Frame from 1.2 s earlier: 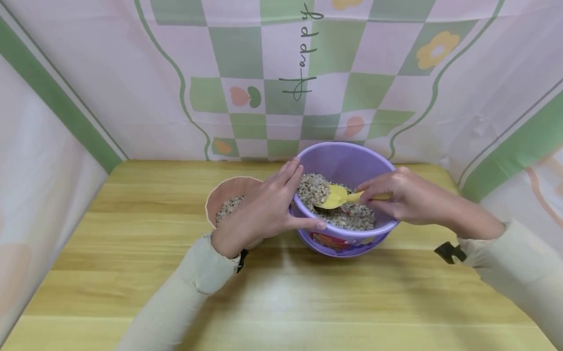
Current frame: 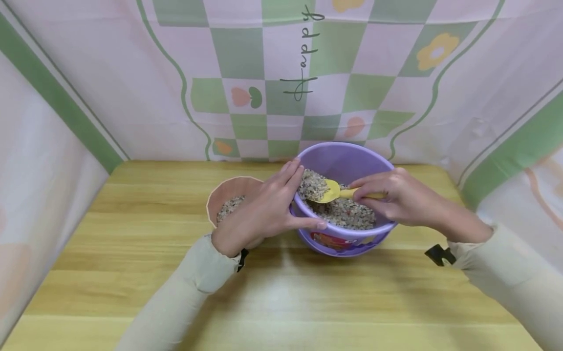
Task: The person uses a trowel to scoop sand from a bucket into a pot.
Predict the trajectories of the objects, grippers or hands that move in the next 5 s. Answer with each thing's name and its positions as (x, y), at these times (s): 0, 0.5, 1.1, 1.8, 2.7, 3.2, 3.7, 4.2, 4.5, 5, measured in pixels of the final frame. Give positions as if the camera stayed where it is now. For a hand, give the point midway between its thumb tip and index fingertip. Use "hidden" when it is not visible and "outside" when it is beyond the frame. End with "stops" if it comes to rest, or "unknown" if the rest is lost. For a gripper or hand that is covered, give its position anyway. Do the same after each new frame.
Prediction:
yellow plastic trowel: (341, 193) (343, 192) (345, 192) (346, 192) (348, 192) (351, 192) (355, 190) (361, 186) stops
right hand: (368, 204) (371, 203) (375, 203) (377, 205) (379, 204) (383, 206) (390, 205) (399, 202) (403, 200) (403, 199)

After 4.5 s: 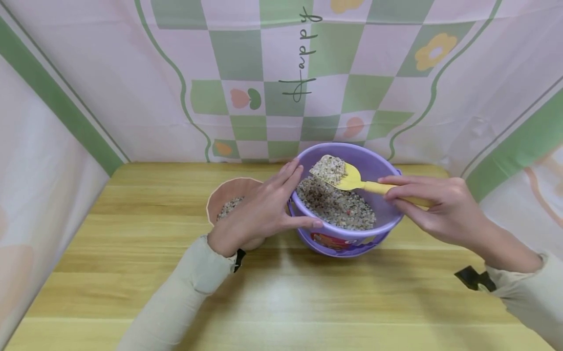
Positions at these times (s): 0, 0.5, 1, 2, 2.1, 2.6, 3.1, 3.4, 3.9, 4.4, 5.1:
yellow plastic trowel: (362, 184) (360, 183) (354, 180) (319, 184) (315, 184) (294, 191) (283, 197) (280, 198) stops
left hand: (322, 194) (321, 192) (299, 184) (253, 206) (251, 206) (247, 206) stops
right hand: (401, 200) (400, 199) (395, 197) (356, 200) (352, 200) (328, 206) (314, 208) (309, 209) (308, 207) (309, 208) (305, 203)

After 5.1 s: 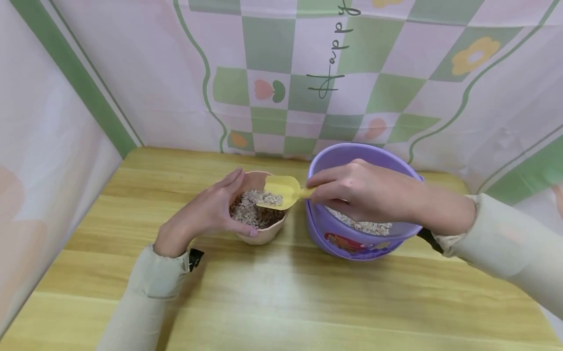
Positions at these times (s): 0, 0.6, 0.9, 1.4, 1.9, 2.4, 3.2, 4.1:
yellow plastic trowel: (301, 193) (303, 190) (310, 187) (334, 179) (364, 170) (391, 173) (395, 198) (400, 211)
left hand: (262, 201) (262, 201) (263, 202) (264, 202) (270, 194) (295, 185) (339, 192) (342, 192)
right hand: (329, 204) (329, 201) (336, 199) (368, 192) (402, 187) (430, 191) (419, 206) (423, 216)

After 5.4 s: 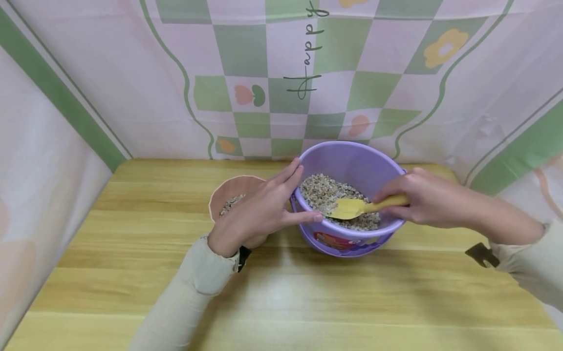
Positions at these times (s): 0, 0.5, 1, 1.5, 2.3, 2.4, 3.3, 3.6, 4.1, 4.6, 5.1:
yellow plastic trowel: (367, 208) (360, 207) (353, 203) (352, 203) (348, 198) (347, 197) (345, 193) (346, 193) stops
right hand: (388, 212) (379, 212) (375, 209) (374, 209) (371, 204) (368, 204) (369, 202) (369, 202) (372, 203) stops

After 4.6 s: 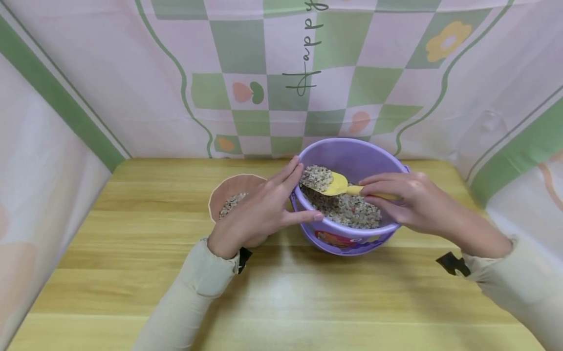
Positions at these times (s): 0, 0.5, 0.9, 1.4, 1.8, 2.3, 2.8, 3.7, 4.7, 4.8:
yellow plastic trowel: (349, 189) (350, 188) (353, 189) (356, 187) (359, 186) (365, 186) (370, 186) (381, 182) (356, 184) (354, 184)
right hand: (376, 200) (378, 201) (382, 202) (385, 202) (390, 202) (398, 202) (406, 202) (422, 201) (397, 202) (396, 202)

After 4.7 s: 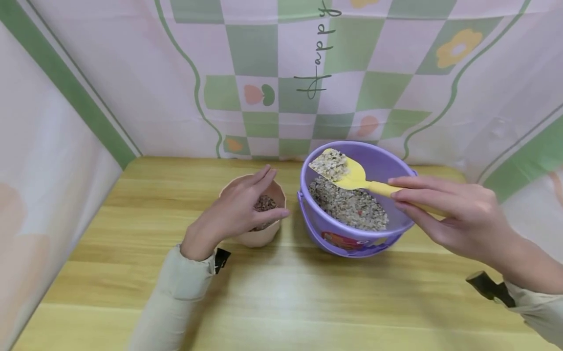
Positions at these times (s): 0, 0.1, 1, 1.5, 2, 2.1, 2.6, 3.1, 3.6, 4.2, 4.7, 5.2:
yellow plastic trowel: (367, 185) (365, 185) (330, 190) (313, 194) (299, 197) (298, 198) (296, 198) (297, 196) (294, 197) (295, 193) (296, 187) (321, 166)
left hand: (294, 192) (289, 193) (258, 202) (257, 201) (258, 204) (260, 206) (260, 206) (261, 206) (257, 203) stops
right hand: (408, 204) (407, 204) (369, 210) (349, 212) (330, 211) (328, 211) (321, 207) (324, 206) (321, 206) (323, 198) (322, 192) (352, 179)

